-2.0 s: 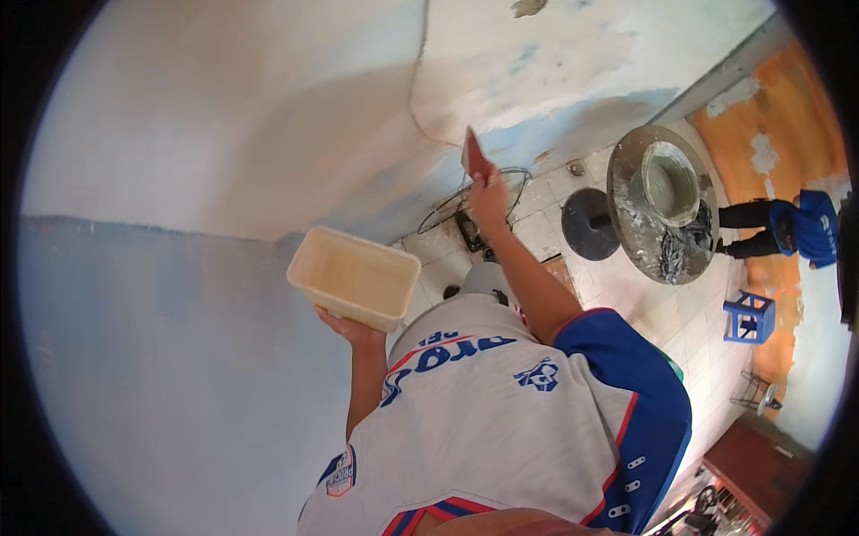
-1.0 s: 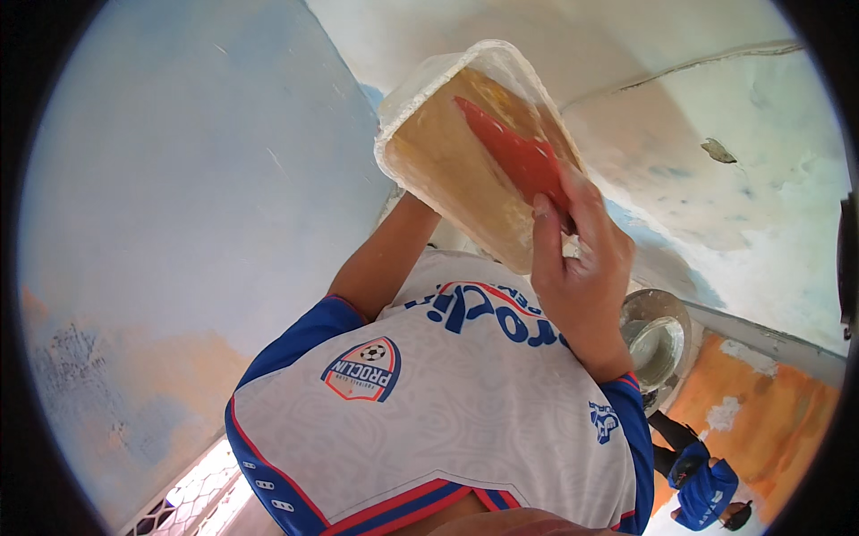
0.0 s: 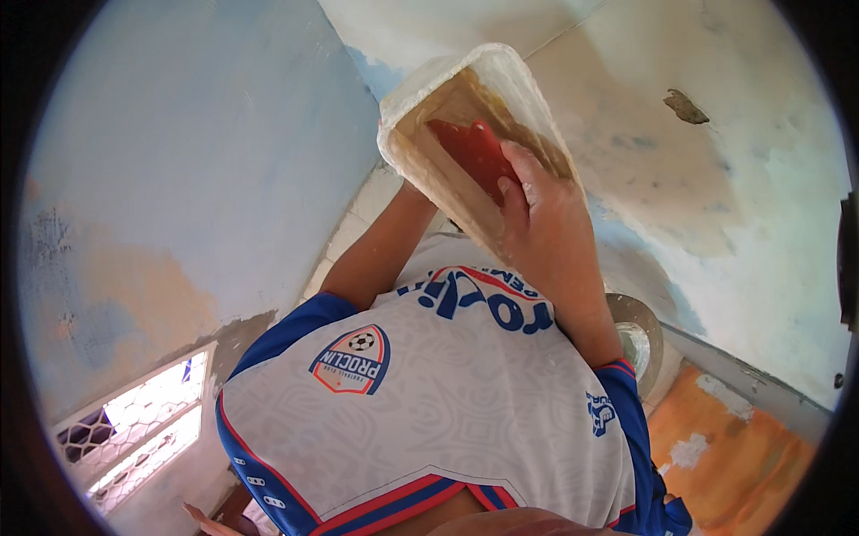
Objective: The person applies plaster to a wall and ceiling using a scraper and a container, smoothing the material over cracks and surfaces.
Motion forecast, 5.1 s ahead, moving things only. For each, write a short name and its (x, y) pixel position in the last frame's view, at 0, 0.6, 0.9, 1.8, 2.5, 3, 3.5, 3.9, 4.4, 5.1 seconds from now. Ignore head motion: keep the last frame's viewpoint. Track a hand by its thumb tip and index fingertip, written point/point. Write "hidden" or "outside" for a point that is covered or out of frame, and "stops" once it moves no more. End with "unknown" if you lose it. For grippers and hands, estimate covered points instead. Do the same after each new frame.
beige rectangular plastic container: (472, 145) (470, 154) (471, 160) (461, 183) (507, 180) (440, 159) (396, 164) (411, 157) (417, 158) (397, 169)
red plastic scraper: (475, 154) (487, 168) (535, 148) (539, 224) (640, 233) (647, 150) (657, 188) (603, 159) (572, 152) (650, 201)
left hand: (389, 110)/(461, 84) (377, 138)/(444, 99) (383, 132)/(443, 100) (395, 141)/(452, 138) (446, 133)/(489, 136) (381, 132)/(423, 124) (343, 152)/(381, 137) (356, 140)/(395, 128) (365, 138)/(405, 127) (344, 158)/(383, 144)
right hand: (511, 183)/(501, 149) (527, 201)/(521, 166) (567, 192)/(578, 151) (544, 256)/(552, 236) (635, 233)/(632, 234) (615, 144)/(620, 151) (627, 175)/(627, 185) (573, 163)/(578, 171) (546, 160)/(553, 162) (617, 186)/(617, 193)

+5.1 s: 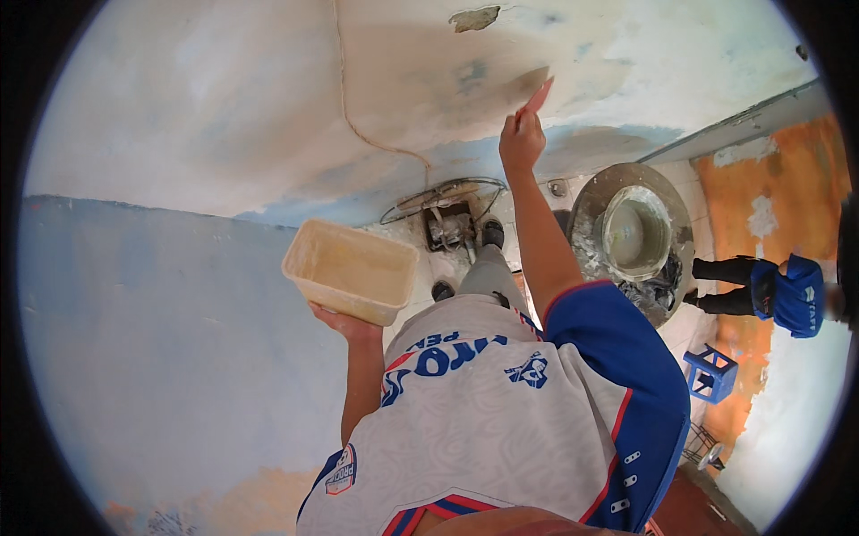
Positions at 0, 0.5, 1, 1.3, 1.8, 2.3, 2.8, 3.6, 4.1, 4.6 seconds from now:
red plastic scraper: (537, 99) (535, 109) (510, 111) (430, 111) (431, 96) (448, 88) (439, 88) (458, 143) (414, 132) (413, 124)
right hand: (504, 115)/(509, 120) (510, 125)/(515, 129) (486, 129)/(492, 134) (420, 136)/(425, 136) (415, 126)/(420, 126) (432, 119)/(439, 118) (419, 116)/(427, 115) (446, 166)/(452, 170) (410, 166)/(415, 166) (421, 154)/(426, 156)

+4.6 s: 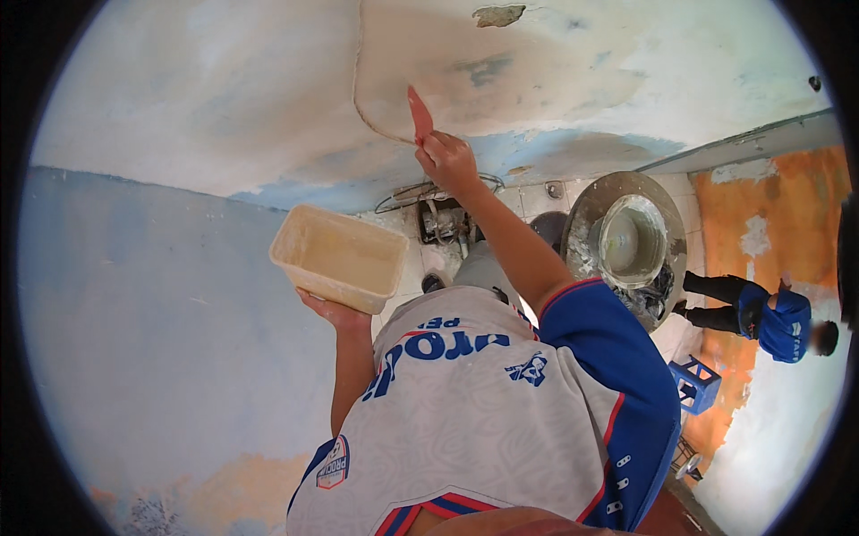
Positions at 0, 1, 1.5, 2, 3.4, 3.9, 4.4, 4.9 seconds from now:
beige rectangular plastic container: (338, 257) (361, 257) (362, 264) (361, 268) (347, 282) (353, 274) (349, 284) (351, 286)
red plastic scraper: (420, 115) (487, 106) (532, 105) (554, 110) (503, 110) (552, 109) (567, 105) (542, 117)
left hand: (295, 287)/(312, 249) (316, 283)/(333, 251) (317, 289)/(335, 258) (315, 293)/(331, 260) (308, 307)/(325, 274) (310, 300)/(327, 266) (309, 311)/(325, 278) (308, 310)/(325, 281)
right hand: (426, 146)/(431, 148) (472, 137)/(475, 137) (510, 124)/(513, 124) (536, 125)/(535, 135) (488, 136)/(491, 133) (536, 122)/(544, 111) (543, 119)/(546, 114) (526, 127)/(523, 130)

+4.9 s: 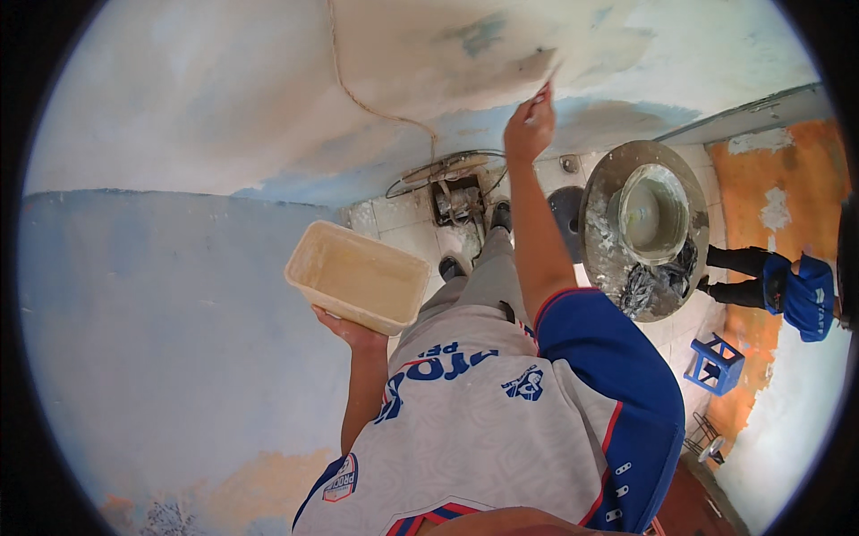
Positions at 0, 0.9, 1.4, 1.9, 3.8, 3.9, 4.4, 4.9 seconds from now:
beige rectangular plastic container: (357, 276) (367, 260) (374, 250) (371, 205) (321, 248) (324, 244) (337, 215) (369, 194)
red plastic scraper: (546, 84) (559, 112) (542, 73) (435, 148) (300, 294) (304, 281) (337, 216) (378, 158)
right hand: (530, 96)/(528, 100) (565, 122)/(576, 112) (530, 91)/(533, 87) (466, 172)/(471, 123) (319, 271)/(278, 247) (322, 260)/(283, 231) (345, 188)/(314, 164) (392, 127)/(373, 110)

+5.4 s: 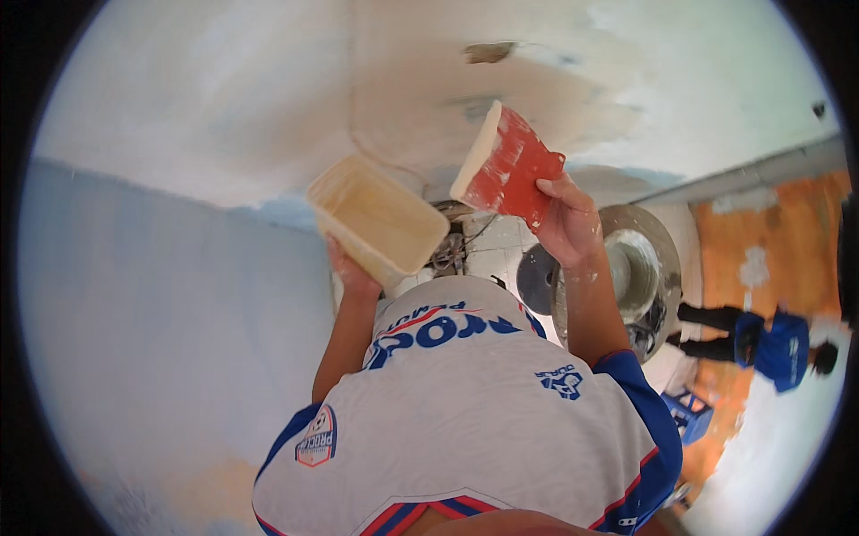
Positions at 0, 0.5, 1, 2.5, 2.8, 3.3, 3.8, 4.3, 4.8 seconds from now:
beige rectangular plastic container: (377, 218) (362, 221) (324, 243) (328, 267) (322, 274) (328, 276) (328, 281) (331, 285) (331, 289)
red plastic scraper: (507, 165) (604, 162) (533, 96) (487, 112) (626, 112) (633, 100) (579, 82) (592, 95) (550, 118)
left hand: (327, 234)/(352, 205) (320, 232)/(345, 204) (291, 261)/(314, 231) (308, 282)/(325, 252) (304, 288)/(320, 262) (307, 295)/(325, 265) (308, 298)/(323, 269) (311, 300)/(328, 272) (312, 306)/(325, 276)
right hand: (546, 181)/(527, 154) (602, 173)/(598, 170) (502, 109)/(509, 117) (481, 137)/(490, 146) (588, 116)/(587, 136) (588, 108)/(585, 124) (542, 96)/(544, 114) (545, 100)/(543, 117) (522, 134)/(524, 158)

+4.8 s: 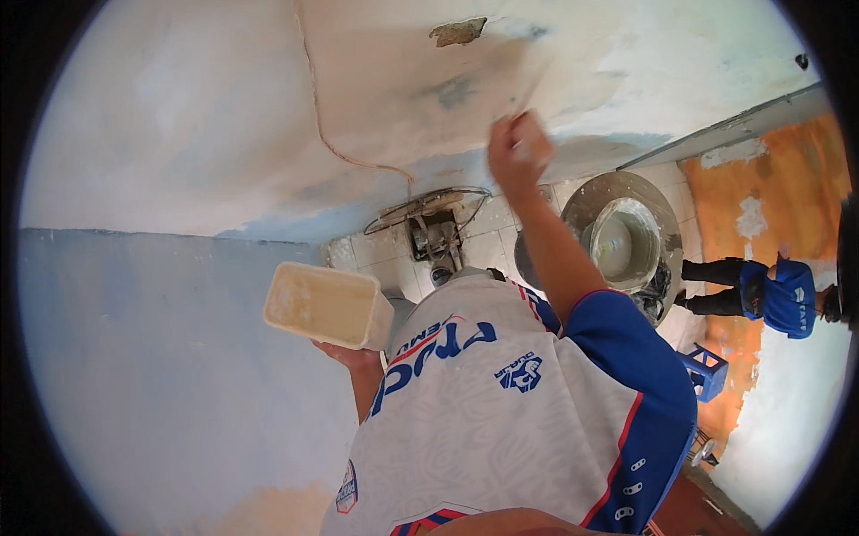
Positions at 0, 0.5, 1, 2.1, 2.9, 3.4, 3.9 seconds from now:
beige rectangular plastic container: (327, 306) (328, 306) (328, 301) (326, 313) (327, 253) (299, 278) (312, 300)
red plastic scraper: (529, 94) (487, 101) (444, 119) (413, 123) (386, 212) (308, 321) (317, 313)
left hand: (311, 327)/(319, 293) (313, 324)/(316, 294) (309, 320)/(317, 287) (307, 338)/(313, 300) (285, 300)/(292, 258) (267, 335)/(263, 278) (274, 346)/(270, 290)
right hand: (501, 115)/(507, 140) (466, 119)/(474, 138) (440, 149)/(449, 158) (417, 162)/(422, 163) (418, 221)/(417, 184) (329, 323)/(312, 318) (332, 303)/(310, 284)

